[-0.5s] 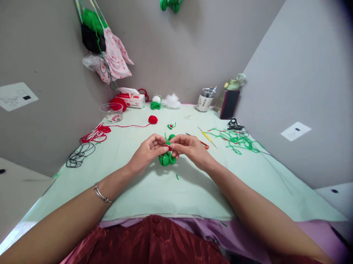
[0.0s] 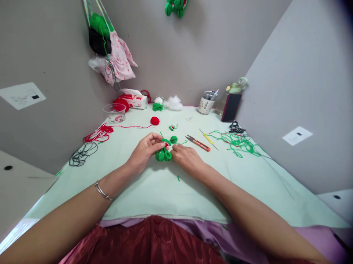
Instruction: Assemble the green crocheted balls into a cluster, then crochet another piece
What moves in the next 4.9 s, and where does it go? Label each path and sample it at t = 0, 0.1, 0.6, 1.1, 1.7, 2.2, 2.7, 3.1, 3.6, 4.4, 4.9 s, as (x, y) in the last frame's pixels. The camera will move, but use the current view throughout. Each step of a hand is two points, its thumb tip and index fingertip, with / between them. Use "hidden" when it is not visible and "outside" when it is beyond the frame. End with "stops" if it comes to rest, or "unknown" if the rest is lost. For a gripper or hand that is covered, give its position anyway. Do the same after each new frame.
right hand: (176, 155)/(174, 159) (177, 154)/(175, 157) (175, 146)/(171, 146) (176, 145)/(171, 147) (176, 145)/(171, 147) (176, 145)/(170, 147) (175, 145)/(170, 148) (174, 146)/(172, 147) (173, 148)/(171, 150) (177, 141)/(174, 138) (177, 142)/(172, 135)

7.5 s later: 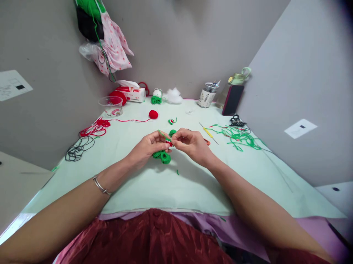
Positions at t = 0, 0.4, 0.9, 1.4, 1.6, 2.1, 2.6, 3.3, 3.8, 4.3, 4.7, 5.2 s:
left hand: (171, 145)/(170, 140) (169, 143)/(168, 139) (171, 146)/(169, 142) (173, 146)/(170, 142) (170, 146)/(169, 140) (170, 144)/(170, 140) (168, 142)/(165, 139) (167, 140)/(163, 137) (167, 137)/(165, 137) (166, 137)/(167, 131) (168, 139)/(170, 140) (167, 137)/(165, 140)
right hand: (172, 142)/(173, 145) (176, 136)/(176, 138) (171, 144)/(170, 148) (175, 143)/(176, 146) (182, 136)/(184, 138) (171, 140)/(172, 142) (172, 141)/(169, 141) (178, 135)/(173, 133) (176, 137)/(174, 138) (177, 136)/(170, 136) (172, 140)/(168, 139) (173, 140)/(169, 140)

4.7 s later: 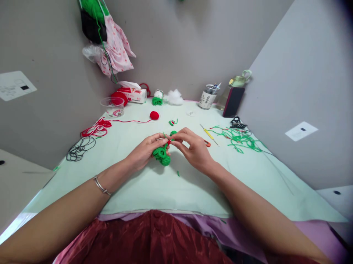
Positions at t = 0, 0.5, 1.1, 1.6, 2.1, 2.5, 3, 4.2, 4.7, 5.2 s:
orange thread snips: (207, 143) (207, 143) (207, 143) (207, 143) (207, 143) (193, 134) (189, 129) (175, 139) (180, 136) (182, 140)
left hand: (169, 140)/(170, 141) (168, 138)/(166, 141) (164, 132)/(164, 138) (167, 141)/(163, 136) (167, 140)/(163, 135) (166, 140)/(163, 135) (168, 140)/(165, 135) (169, 143)/(167, 136) (170, 143)/(169, 142) (169, 141)/(167, 144)
right hand: (173, 141)/(169, 140) (174, 141)/(169, 141) (175, 140)/(169, 142) (175, 140)/(171, 139) (180, 142)/(172, 137) (193, 137)/(192, 134) (191, 128)/(186, 134) (169, 147)/(172, 148) (171, 143)/(171, 142) (170, 144)/(170, 137)

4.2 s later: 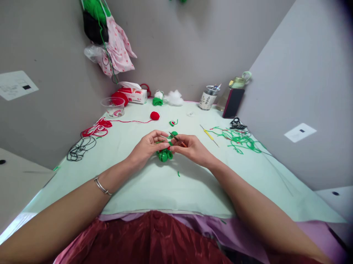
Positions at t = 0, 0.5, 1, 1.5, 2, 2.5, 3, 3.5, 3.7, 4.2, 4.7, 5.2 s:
left hand: (170, 143)/(168, 136) (171, 144)/(170, 142) (170, 142)/(168, 144) (171, 143)/(169, 145) (170, 142)/(169, 142) (174, 147)/(171, 143) (171, 145)/(168, 143) stops
right hand: (170, 148)/(173, 149) (172, 143)/(172, 143) (171, 144)/(171, 138) (174, 139)/(175, 145) (174, 139)/(174, 143) (174, 139)/(173, 143) (173, 143)/(172, 144) (170, 149)/(172, 146) (170, 146)/(172, 145) (174, 143)/(174, 147) stops

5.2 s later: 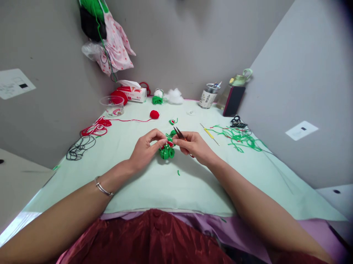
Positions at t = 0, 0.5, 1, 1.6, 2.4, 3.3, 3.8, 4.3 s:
orange thread snips: (181, 137) (179, 139) (184, 137) (174, 139) (176, 141) (176, 139) (176, 142) (179, 141)
right hand: (173, 140)/(173, 144) (170, 143)/(171, 147) (174, 138)/(174, 141) (172, 142)/(171, 152) (173, 136)/(176, 150) (172, 143)/(177, 140) (171, 145)/(176, 143) (173, 142)/(178, 145)

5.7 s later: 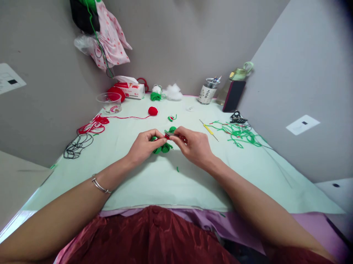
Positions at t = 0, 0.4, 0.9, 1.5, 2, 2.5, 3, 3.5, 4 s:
green crocheted ball cluster with red and white trim: (164, 146) (162, 144) (163, 147) (167, 145) (167, 144) (169, 147) (169, 151) (168, 144) (167, 147)
orange thread snips: (178, 136) (176, 135) (181, 132) (184, 127) (175, 133) (176, 134) (180, 136) (188, 123) (177, 135)
right hand: (171, 137)/(176, 140) (170, 137)/(176, 137) (171, 135)/(175, 128) (178, 125)/(178, 129) (171, 134)/(174, 141) (171, 135)/(175, 143) (170, 136)/(175, 140) (182, 121)/(184, 136) (169, 138)/(175, 143)

